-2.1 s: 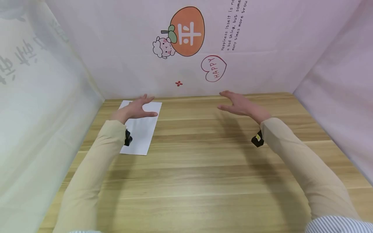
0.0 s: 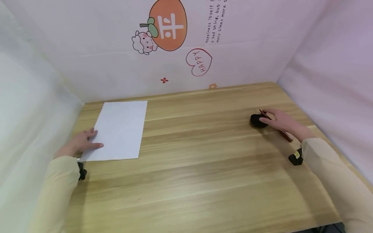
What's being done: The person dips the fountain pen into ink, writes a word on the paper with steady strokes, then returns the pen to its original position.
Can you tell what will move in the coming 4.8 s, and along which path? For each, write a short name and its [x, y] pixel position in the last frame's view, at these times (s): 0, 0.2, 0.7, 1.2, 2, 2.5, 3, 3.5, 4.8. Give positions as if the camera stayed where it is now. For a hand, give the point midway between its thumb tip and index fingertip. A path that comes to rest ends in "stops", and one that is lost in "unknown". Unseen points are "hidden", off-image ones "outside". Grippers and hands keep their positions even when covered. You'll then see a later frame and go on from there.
white sheet of paper: [119, 129] [122, 129] [134, 131] [145, 133] [155, 136] [155, 136] [160, 136] [169, 138] [186, 141]
dark red fountain pen: [278, 127] [278, 127] [274, 125] [273, 123] [273, 120] [274, 120] [273, 120] [282, 111] [277, 107]
left hand: [104, 138] [107, 138] [121, 140] [132, 142] [140, 144] [140, 140] [146, 140] [155, 141] [171, 143]
right hand: [265, 114] [271, 117] [276, 123] [276, 128] [278, 124] [277, 118] [274, 119] [282, 113] [271, 111]

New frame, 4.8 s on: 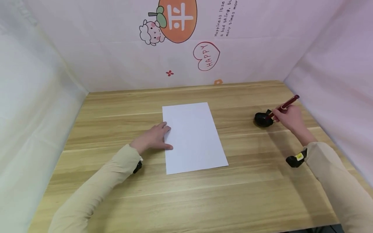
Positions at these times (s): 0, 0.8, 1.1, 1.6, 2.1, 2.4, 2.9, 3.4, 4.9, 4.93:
white sheet of paper: [191, 137] [201, 139] stops
dark red fountain pen: [285, 106] [249, 97] [224, 98] [200, 103] [190, 106] [190, 107] [193, 106] [196, 107] [202, 106] [202, 107]
left hand: [175, 138] [185, 141] unknown
right hand: [278, 110] [244, 98] [220, 99] [197, 105] [188, 108] [188, 108] [190, 108] [193, 108] [200, 108] [200, 108]

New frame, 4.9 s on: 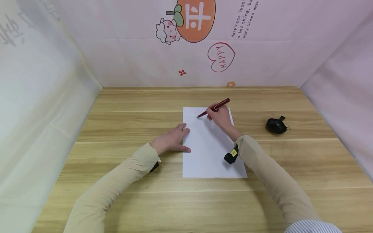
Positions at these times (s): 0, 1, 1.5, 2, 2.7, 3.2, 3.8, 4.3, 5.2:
dark red fountain pen: [214, 108] [217, 109] [220, 108] [223, 109] [225, 109] [227, 110] [229, 109] [232, 110] [237, 110]
right hand: [212, 109] [215, 110] [218, 110] [220, 110] [223, 110] [225, 110] [227, 110] [230, 110] [234, 111]

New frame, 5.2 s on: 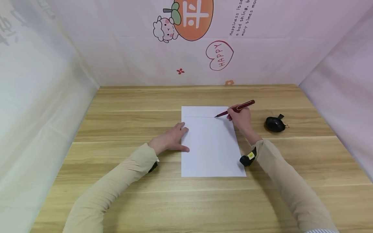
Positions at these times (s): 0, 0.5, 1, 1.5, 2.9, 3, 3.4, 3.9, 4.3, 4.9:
dark red fountain pen: [235, 109] [238, 109] [240, 109] [244, 109] [250, 110] [250, 108] [221, 98] [215, 100] [216, 102] [217, 104]
right hand: [232, 110] [235, 110] [237, 109] [240, 110] [247, 109] [245, 106] [218, 101] [212, 104] [211, 105] [212, 107]

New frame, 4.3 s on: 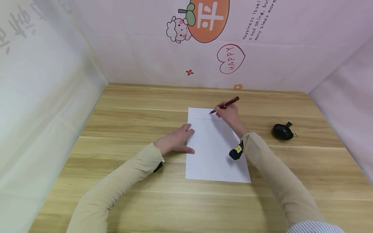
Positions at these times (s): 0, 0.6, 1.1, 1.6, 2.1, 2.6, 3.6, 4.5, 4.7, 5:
dark red fountain pen: [225, 105] [226, 107] [227, 110] [228, 113] [229, 115] [229, 119] [230, 123] [228, 129] stops
right hand: [220, 108] [221, 110] [222, 112] [223, 114] [223, 117] [223, 120] [223, 124] [221, 130] stops

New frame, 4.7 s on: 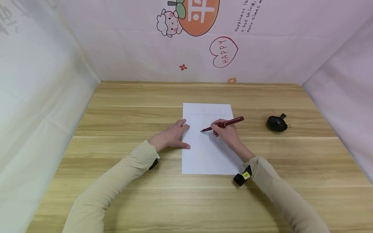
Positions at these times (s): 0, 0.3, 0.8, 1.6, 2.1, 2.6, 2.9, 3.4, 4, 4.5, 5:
dark red fountain pen: [223, 124] [223, 126] [222, 129] [221, 133] [220, 135] [219, 139] [217, 141] [215, 144] [213, 147] [230, 106] [223, 107]
right hand: [215, 126] [215, 127] [214, 130] [212, 135] [212, 138] [211, 141] [208, 144] [207, 147] [205, 151] [222, 108] [217, 108]

